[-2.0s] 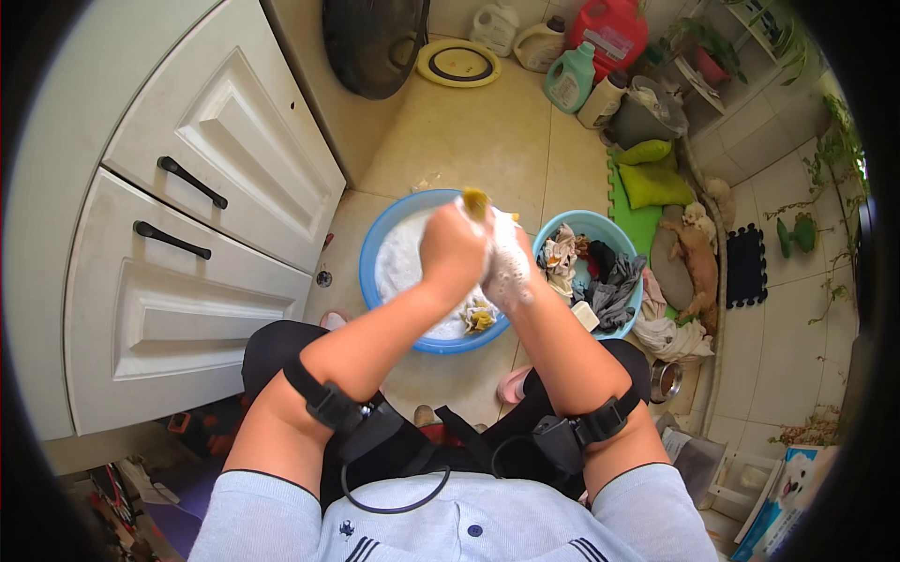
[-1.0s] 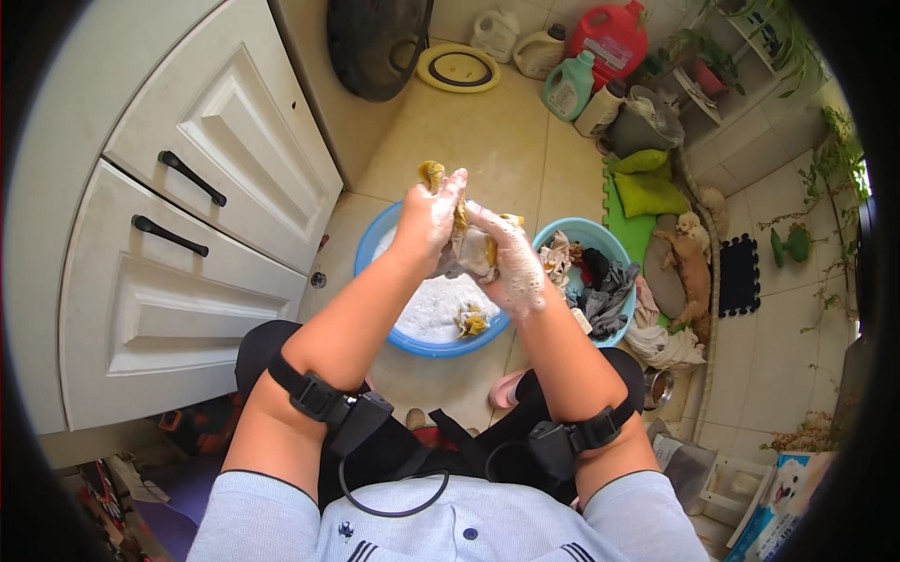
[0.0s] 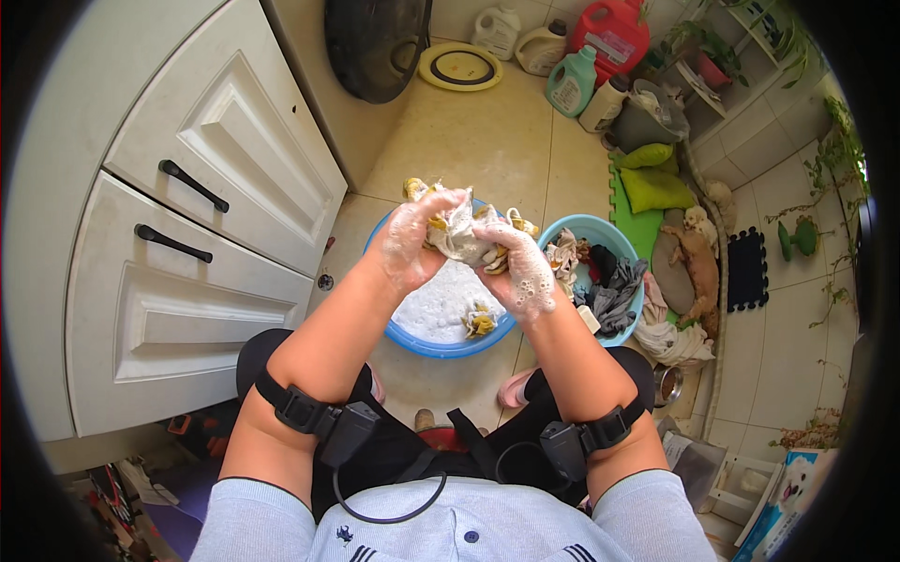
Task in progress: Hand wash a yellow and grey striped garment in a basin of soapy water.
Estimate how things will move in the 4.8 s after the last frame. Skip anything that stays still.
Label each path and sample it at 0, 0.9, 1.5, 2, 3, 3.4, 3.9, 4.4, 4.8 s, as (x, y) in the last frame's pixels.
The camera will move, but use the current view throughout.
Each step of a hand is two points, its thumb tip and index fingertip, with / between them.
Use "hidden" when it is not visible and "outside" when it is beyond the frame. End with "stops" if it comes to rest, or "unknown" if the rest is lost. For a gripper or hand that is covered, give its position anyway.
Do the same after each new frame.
yellow and grey striped garment: (464, 229) (488, 229) (463, 210) (506, 231) (470, 227) (476, 222) (455, 223) (472, 225) (457, 218)
left hand: (450, 193)/(454, 194) (505, 238)/(484, 243) (474, 210)/(469, 227) (514, 220)/(509, 230) (462, 182)/(455, 195) (471, 235)/(470, 227) (455, 207)/(464, 187) (445, 208)/(447, 193) (459, 204)/(460, 189)
right hand: (483, 229)/(473, 209) (510, 208)/(489, 209) (478, 203)/(465, 213) (509, 214)/(497, 211) (494, 197)/(482, 196) (520, 189)/(512, 184) (477, 233)/(469, 213) (514, 196)/(499, 194) (485, 229)/(486, 217)

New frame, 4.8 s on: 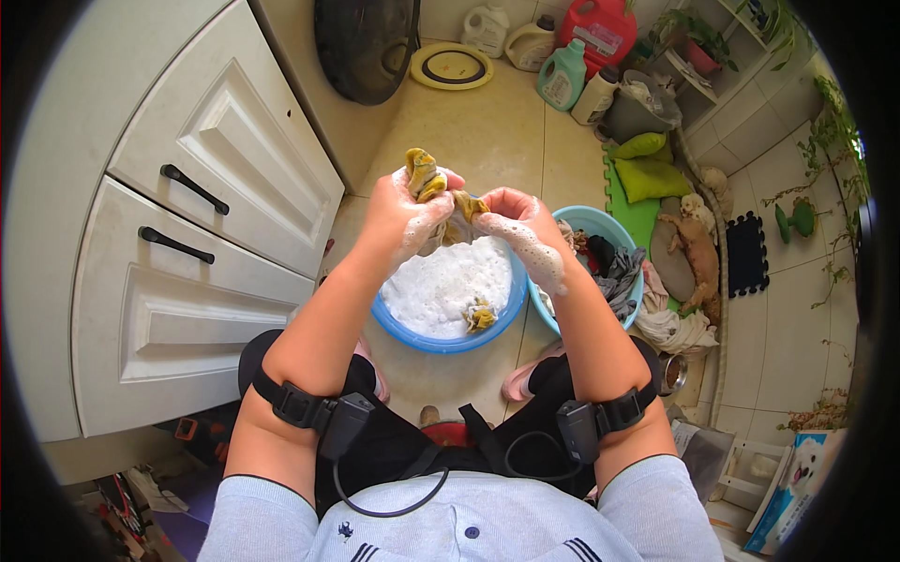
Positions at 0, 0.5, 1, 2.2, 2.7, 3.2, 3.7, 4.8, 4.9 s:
yellow and grey striped garment: (450, 211) (450, 217) (445, 212) (439, 218) (465, 209) (474, 209) (482, 204) (478, 233) (479, 232)
left hand: (451, 197)/(451, 183) (444, 201)/(447, 189) (419, 193)/(425, 183) (446, 179)/(445, 181) (453, 178)/(450, 183) (478, 176)/(462, 187) (466, 194)/(469, 174) (469, 223)/(495, 192) (471, 224)/(497, 189)
right hand: (478, 220)/(479, 209) (479, 220)/(480, 211) (485, 222)/(502, 216) (474, 216)/(469, 215) (508, 178)/(489, 184) (522, 170)/(502, 196) (534, 169)/(514, 194) (502, 172)/(473, 199) (507, 172)/(475, 191)

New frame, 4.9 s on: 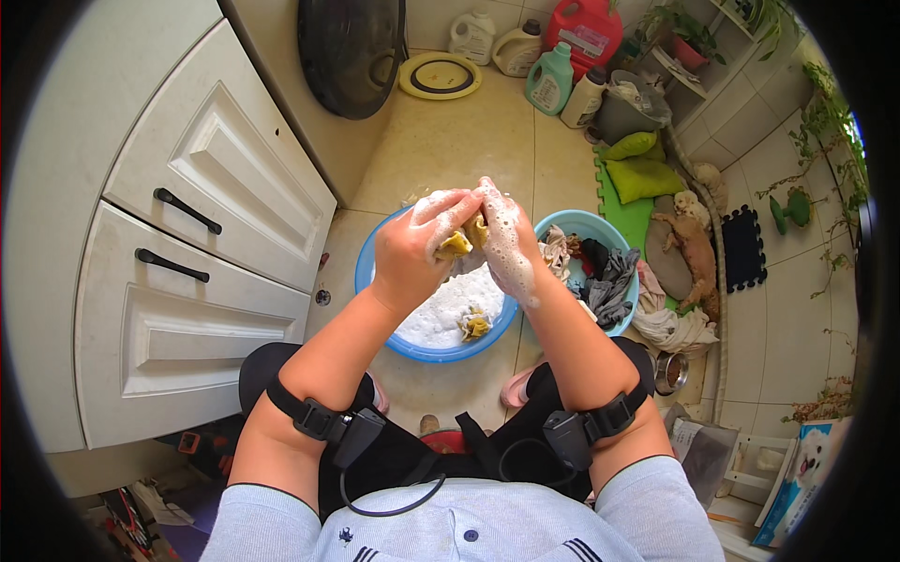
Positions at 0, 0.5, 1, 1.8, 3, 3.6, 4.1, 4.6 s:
yellow and grey striped garment: (464, 243) (464, 245) (470, 245) (448, 221) (448, 224) (476, 226) (457, 245) (484, 245)
left hand: (456, 235)/(479, 200) (454, 234)/(477, 198) (458, 233)/(482, 196) (434, 191)/(432, 190) (439, 211)/(433, 163) (442, 238)/(429, 197) (462, 216)/(465, 219) (478, 224)/(459, 236)
right hand: (489, 181)/(459, 203) (486, 183)/(460, 209) (490, 182)/(459, 207) (497, 183)/(476, 179) (478, 190)/(459, 204) (500, 177)/(484, 181) (477, 191)/(472, 205) (512, 183)/(486, 204)

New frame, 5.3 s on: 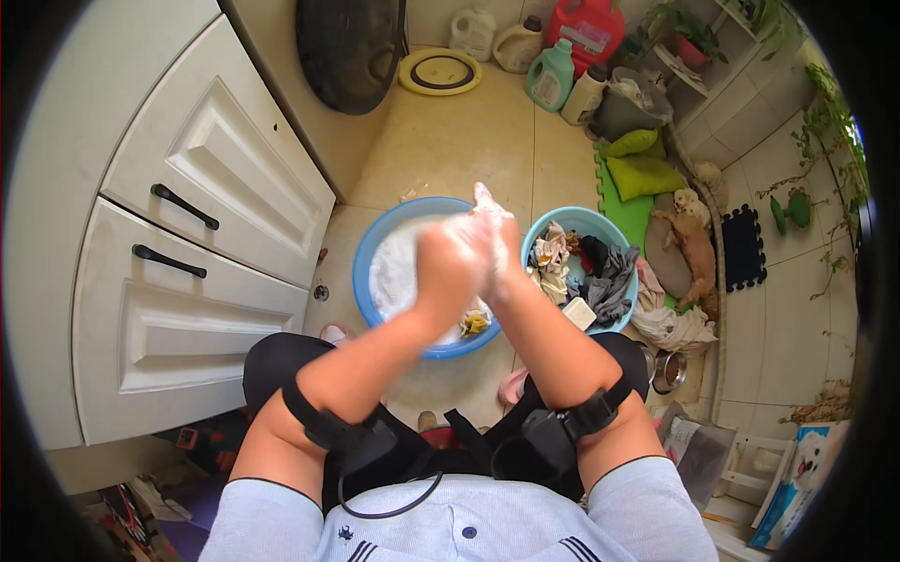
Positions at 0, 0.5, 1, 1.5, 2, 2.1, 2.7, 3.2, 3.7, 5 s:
yellow and grey striped garment: (478, 253) (427, 266) (479, 267) (447, 283) (439, 286) (458, 253) (452, 269) (467, 249) (473, 247) (453, 277)
left hand: (482, 218)/(481, 247) (424, 185)/(419, 213) (490, 222)/(474, 246) (458, 197)/(449, 224) (451, 186)/(448, 222) (496, 232)/(483, 255) (459, 180)/(457, 211) (478, 201)/(454, 193) (488, 225)/(483, 194) (462, 204)/(456, 181)
right hand: (480, 191)/(460, 217) (441, 207)/(425, 228) (477, 213)/(460, 229) (463, 201)/(438, 216) (449, 200)/(428, 222) (492, 188)/(480, 208) (461, 195)/(441, 216) (490, 186)/(463, 197) (484, 195)/(465, 202) (464, 198)/(446, 209)

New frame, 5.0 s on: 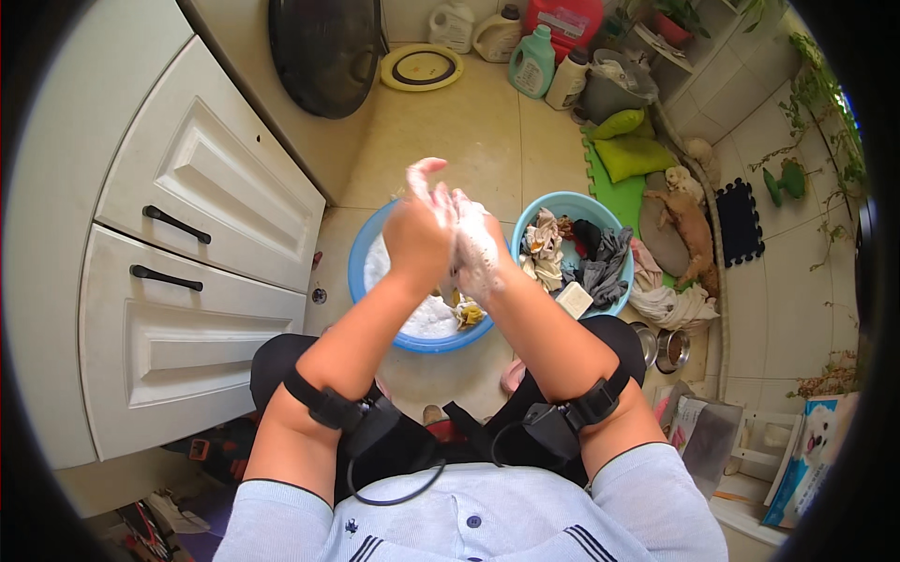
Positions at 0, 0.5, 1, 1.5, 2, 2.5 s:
yellow and grey striped garment: (451, 270) (481, 257) (455, 245) (427, 245) (456, 219) (433, 232)
left hand: (456, 198)/(449, 176) (470, 215)/(471, 198) (459, 203)/(451, 196) (432, 197)/(429, 199) (436, 177)/(437, 193) (482, 196)/(459, 226)
right hand: (460, 193)/(442, 204) (480, 183)/(459, 197) (480, 162)/(467, 185) (454, 239)/(454, 215) (483, 173)/(460, 183) (465, 188)/(442, 206)

